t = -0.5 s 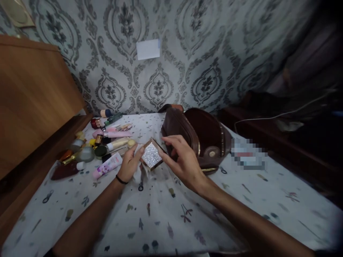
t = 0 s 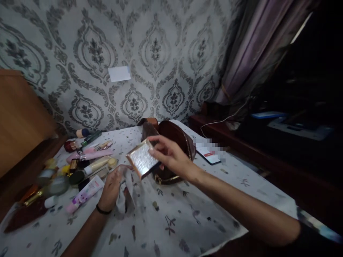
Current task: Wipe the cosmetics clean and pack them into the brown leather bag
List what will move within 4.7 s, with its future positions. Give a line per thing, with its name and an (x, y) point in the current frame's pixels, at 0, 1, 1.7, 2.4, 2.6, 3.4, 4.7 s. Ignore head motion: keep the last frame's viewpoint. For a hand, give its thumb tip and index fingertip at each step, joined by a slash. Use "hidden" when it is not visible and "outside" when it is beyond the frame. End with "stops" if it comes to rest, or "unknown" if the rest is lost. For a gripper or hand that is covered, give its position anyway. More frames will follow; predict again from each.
square glittery compact with gold rim: (143, 158) hidden hidden hidden hidden (164, 135) (164, 135)
white cleaning wipe: (125, 187) (127, 189) (130, 190) (131, 191) (131, 191) (125, 184) (121, 172)
left hand: (122, 168)/(130, 170) (128, 169)/(133, 173) (132, 171)/(137, 176) stops
right hand: (149, 149)/(147, 140) (157, 136)/(158, 132) (155, 136)/(154, 134) unknown

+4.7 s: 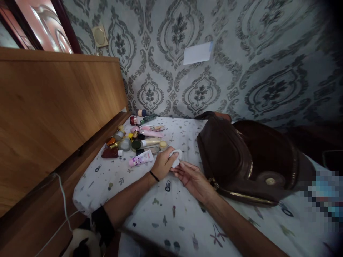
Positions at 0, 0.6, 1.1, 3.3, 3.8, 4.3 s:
white cleaning wipe: (176, 158) hidden hidden hidden (179, 170) (190, 175)
red cream jar with gold lid: (135, 121) hidden hidden (181, 173) (182, 173) (187, 172)
left hand: (178, 152)/(175, 159) (138, 112)/(137, 122) (138, 120)/(136, 116) unknown
right hand: (180, 163)/(177, 162) (182, 161)/(181, 171) (183, 158)/(181, 168) (194, 159)/(183, 164) (194, 156)/(184, 167) (194, 155)/(183, 166)

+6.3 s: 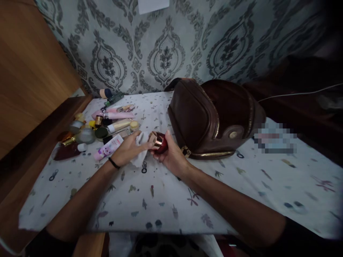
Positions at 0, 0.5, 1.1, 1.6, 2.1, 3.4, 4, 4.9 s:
white cleaning wipe: (140, 153) (144, 139) (151, 145) (149, 146) (144, 144) (155, 142) (148, 140) (143, 141)
red cream jar with gold lid: (158, 142) (160, 141) (160, 144) (155, 151) (154, 148) (165, 140) (157, 139) (155, 139)
left hand: (153, 142)/(148, 138) (146, 142)/(149, 133) (160, 155)/(160, 129) (153, 142)/(153, 141) (147, 133)/(148, 142) (159, 150)/(160, 129) (155, 143)/(147, 126) (150, 135)/(150, 137)
right hand: (164, 127)/(152, 137) (166, 126)/(154, 138) (165, 128)/(155, 142) (157, 137)/(151, 144) (157, 134)/(149, 138) (170, 129)/(157, 137) (162, 129)/(154, 126) (148, 149)/(155, 127)

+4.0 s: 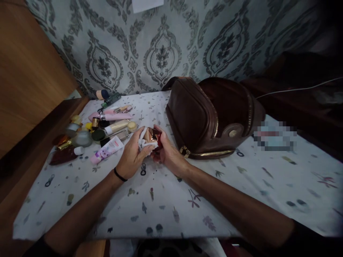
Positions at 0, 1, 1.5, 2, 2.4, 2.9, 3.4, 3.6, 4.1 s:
white cleaning wipe: (146, 141) (141, 143) (140, 147) (136, 148) (132, 149) (138, 139) (141, 139) (141, 137) (143, 133)
red cream jar with gold lid: (155, 139) (153, 139) (148, 144) (143, 148) (142, 148) (148, 143) (151, 143) (154, 140) (156, 138)
left hand: (153, 144)/(145, 127) (147, 136)/(149, 137) (146, 134)/(142, 142) (141, 136)/(140, 143) (141, 134)/(136, 138) (144, 133)/(147, 133) (145, 138)/(146, 129) (145, 141)/(143, 124) (142, 136)/(146, 130)
right hand: (160, 129)/(152, 126) (146, 150)/(153, 128) (144, 156)/(147, 130) (142, 160)/(143, 138) (140, 161)/(141, 138) (144, 153)/(149, 134) (145, 151)/(152, 135) (146, 148)/(153, 134) (149, 143)/(155, 135)

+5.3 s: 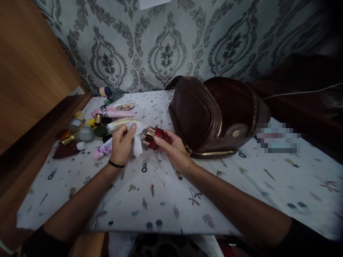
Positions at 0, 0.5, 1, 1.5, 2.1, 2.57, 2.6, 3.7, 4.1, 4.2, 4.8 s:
white cleaning wipe: hidden (148, 133) (139, 152) (142, 146) (144, 138) (139, 137) (139, 137) (149, 142) (144, 136) (147, 135) (156, 145)
red cream jar with gold lid: (154, 138) (159, 136) (148, 147) (150, 144) (154, 145) (148, 146) (148, 146) (160, 146) (153, 141) (154, 143) (161, 146)
right hand: (154, 137)/(155, 134) (154, 138)/(155, 136) (142, 157)/(147, 138) (144, 155)/(147, 136) (144, 156)/(150, 137) (146, 155)/(147, 140) (145, 157)/(146, 140) (147, 152)/(148, 139) (155, 137)/(149, 137) (156, 135)/(149, 139) (158, 128)/(155, 141)

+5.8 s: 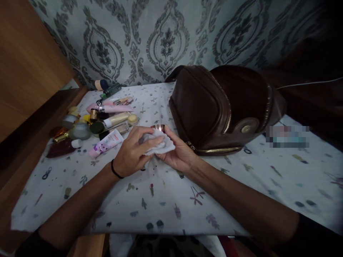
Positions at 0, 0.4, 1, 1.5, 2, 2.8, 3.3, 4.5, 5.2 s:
white cleaning wipe: (159, 144) (156, 142) (156, 143) (156, 140) (151, 141) (154, 141) (151, 141) (157, 143) (157, 143)
left hand: (155, 147)/(165, 138) (154, 145)/(157, 141) (151, 144)/(157, 144) (152, 144)/(160, 135) (147, 141)/(154, 136) (149, 143)/(157, 137) (147, 140)/(155, 138) (150, 145)/(160, 140) (150, 144)/(160, 138)
right hand: (160, 124)/(157, 128) (165, 121)/(157, 129) (161, 124)/(156, 128) (166, 121)/(157, 127) (166, 124)/(157, 128) (169, 120)/(158, 127) (167, 121)/(157, 126) stops

